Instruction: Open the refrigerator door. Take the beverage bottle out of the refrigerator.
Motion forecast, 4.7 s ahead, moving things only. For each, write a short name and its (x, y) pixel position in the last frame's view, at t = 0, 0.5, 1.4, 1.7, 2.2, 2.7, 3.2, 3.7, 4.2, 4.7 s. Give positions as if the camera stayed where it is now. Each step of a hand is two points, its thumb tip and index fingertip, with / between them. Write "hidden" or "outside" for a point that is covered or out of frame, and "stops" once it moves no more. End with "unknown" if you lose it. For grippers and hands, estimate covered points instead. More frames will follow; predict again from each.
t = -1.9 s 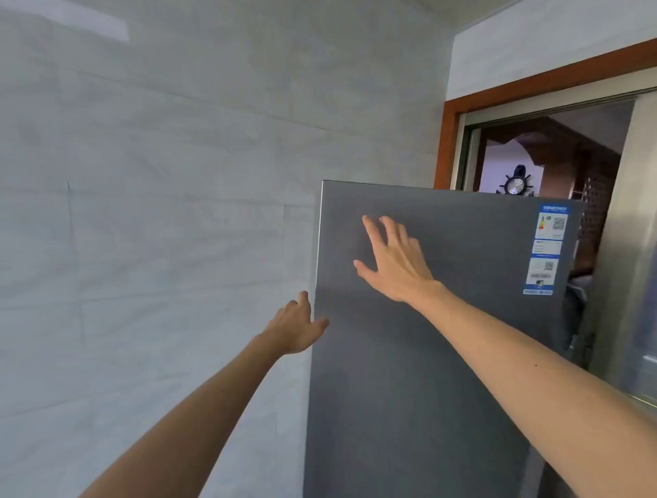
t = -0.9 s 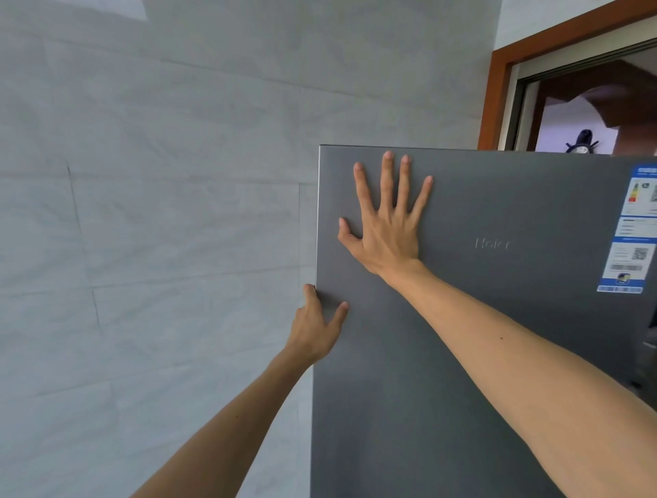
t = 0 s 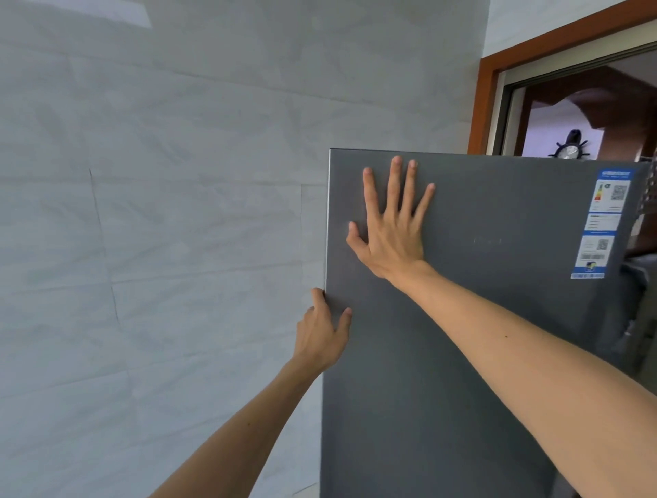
gray refrigerator door: (472, 334) (468, 394) outside outside outside outside outside outside outside outside
left hand: (347, 307)/(330, 304) (372, 348)/(345, 313) outside/(486, 416) outside unknown
right hand: (354, 222)/(374, 171) (339, 222)/(379, 155) outside unknown

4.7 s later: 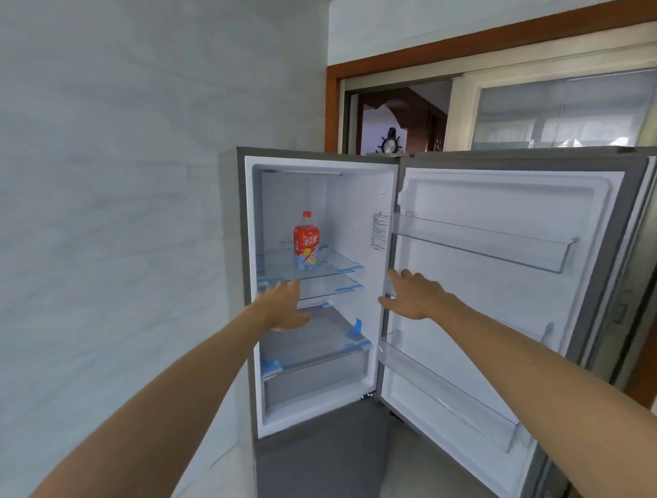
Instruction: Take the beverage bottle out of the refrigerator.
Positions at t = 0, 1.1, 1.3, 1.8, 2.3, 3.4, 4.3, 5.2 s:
red-labeled iced tea bottle: (307, 243) (307, 243) (307, 243) (307, 243) (307, 243) (315, 243) (326, 241) (340, 247)
red bottle cap: (307, 215) (307, 215) (307, 215) (307, 215) (307, 215) (314, 214) (326, 205) (339, 207)
left hand: (311, 315)/(296, 282) (313, 280)/(299, 257) (315, 274)/(301, 254) (308, 267)/(295, 248) (300, 256)/(287, 239) (294, 254)/(287, 256) (299, 241)/(312, 258) (309, 248)/(324, 265)
right hand: (378, 298)/(389, 271) (348, 271)/(353, 254) (352, 266)/(354, 249) (345, 261)/(346, 245) (325, 244)/(328, 229) (311, 238)/(313, 225) (321, 230)/(324, 214) (335, 235)/(337, 216)

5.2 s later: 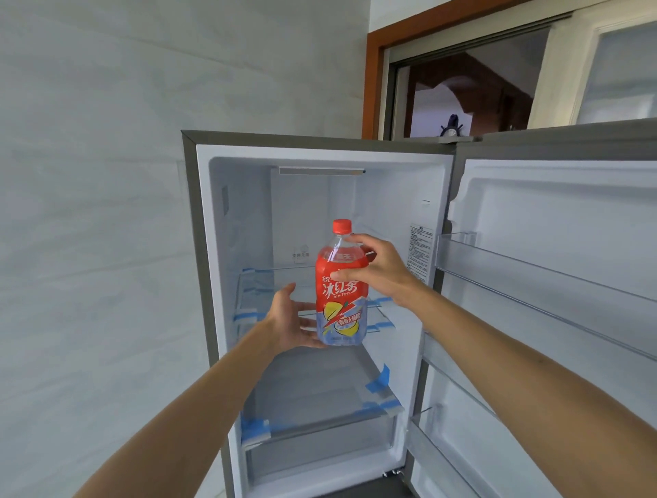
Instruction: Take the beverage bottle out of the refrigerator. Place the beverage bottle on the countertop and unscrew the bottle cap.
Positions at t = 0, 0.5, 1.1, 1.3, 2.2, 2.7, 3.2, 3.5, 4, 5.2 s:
red-labeled iced tea bottle: (342, 290) (339, 318) (361, 377) (414, 434) hidden hidden hidden hidden hidden hidden
red bottle cap: (342, 226) (336, 254) (363, 291) (421, 329) hidden hidden hidden hidden hidden hidden
left hand: (298, 285)/(322, 309) (305, 309)/(326, 336) (338, 340)/(360, 384) (385, 372)/(411, 430) unknown
right hand: (331, 272)/(340, 239) (330, 300)/(349, 267) (349, 353)/(393, 311) (398, 402)/(452, 351) unknown

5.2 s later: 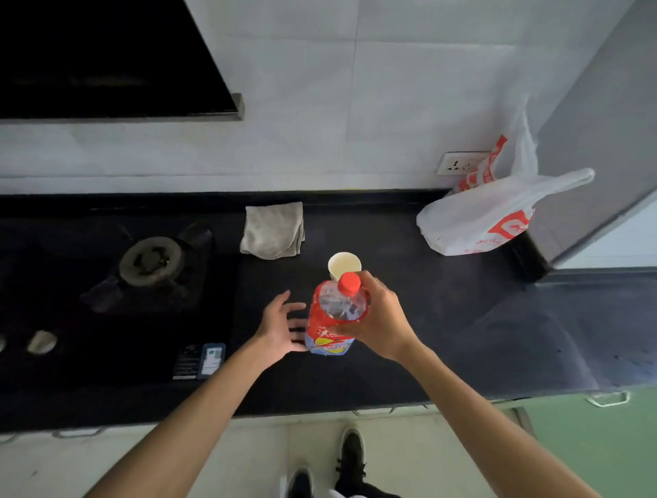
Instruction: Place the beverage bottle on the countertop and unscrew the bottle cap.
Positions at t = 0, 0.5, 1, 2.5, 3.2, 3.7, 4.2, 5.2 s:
red-labeled iced tea bottle: (337, 316) (324, 324) stops
red bottle cap: (349, 283) (326, 300) (317, 299) (310, 295) (311, 299) (312, 297) (311, 298) (332, 280)
left hand: (292, 293)/(310, 310) (290, 303)/(312, 309) (285, 307)/(306, 309) (331, 333)/(321, 292) (332, 333)/(320, 297) (333, 331)/(325, 291) (331, 332)/(321, 292) (330, 335)/(322, 295)
right hand: (330, 327)/(343, 281) (318, 341)/(323, 294) (307, 341)/(314, 295) (300, 301)/(332, 300) (310, 314)/(297, 294) (304, 311)/(310, 288) (316, 320)/(308, 305) (334, 296)/(325, 280)

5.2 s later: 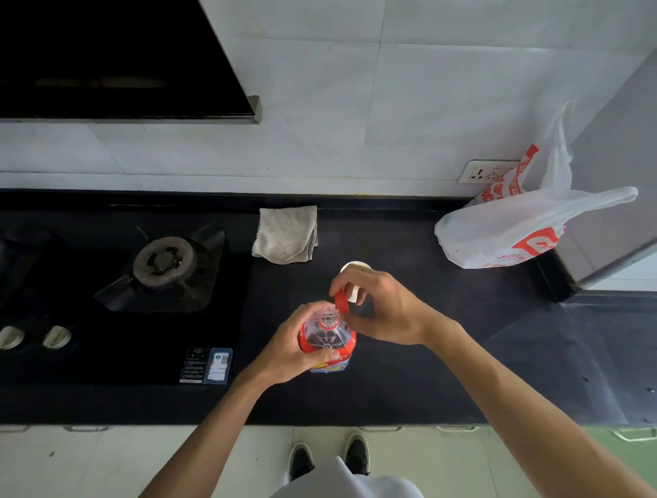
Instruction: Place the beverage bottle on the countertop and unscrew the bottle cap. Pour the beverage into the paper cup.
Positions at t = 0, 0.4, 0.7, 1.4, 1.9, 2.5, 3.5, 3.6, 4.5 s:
red-labeled iced tea bottle: (327, 340) (328, 338) (331, 337) (335, 336) (332, 336) (329, 335) (345, 218) (351, 205) (329, 162)
red bottle cap: (342, 302) (409, 341) (420, 354) (426, 353) stops
white paper cup: (355, 277) (355, 277) (355, 277) (355, 277) (355, 277) (366, 276) (453, 210) (457, 202) (445, 192)
left hand: (338, 352)/(331, 308) (339, 352)/(331, 308) (342, 350)/(330, 307) (348, 348)/(334, 305) (346, 348)/(329, 304) (342, 357)/(323, 305) (376, 230)/(391, 171) (379, 218)/(396, 160) (358, 187)/(394, 133)
right hand: (343, 314)/(335, 297) (409, 350)/(409, 345) (420, 364)/(421, 361) (425, 367)/(423, 338) (356, 306)/(369, 263) (356, 291)/(372, 259) (441, 225)/(462, 172) (446, 216)/(466, 163) (432, 207)/(454, 151)

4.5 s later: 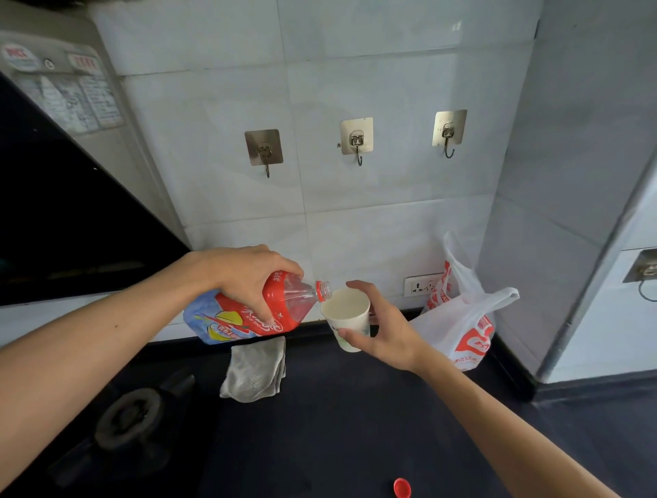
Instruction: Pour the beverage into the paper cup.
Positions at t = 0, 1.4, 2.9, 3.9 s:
red-labeled iced tea bottle: (251, 308) (245, 313) (259, 393) (278, 431)
white paper cup: (347, 317) (344, 337) (308, 322) (311, 371)
left hand: (274, 324)/(303, 279) (263, 327)/(294, 283) (275, 402)/(264, 353) (292, 445)/(277, 405)
right hand: (340, 331)/(348, 285) (337, 349)/(344, 306) (314, 331)/(324, 294) (320, 395)/(318, 361)

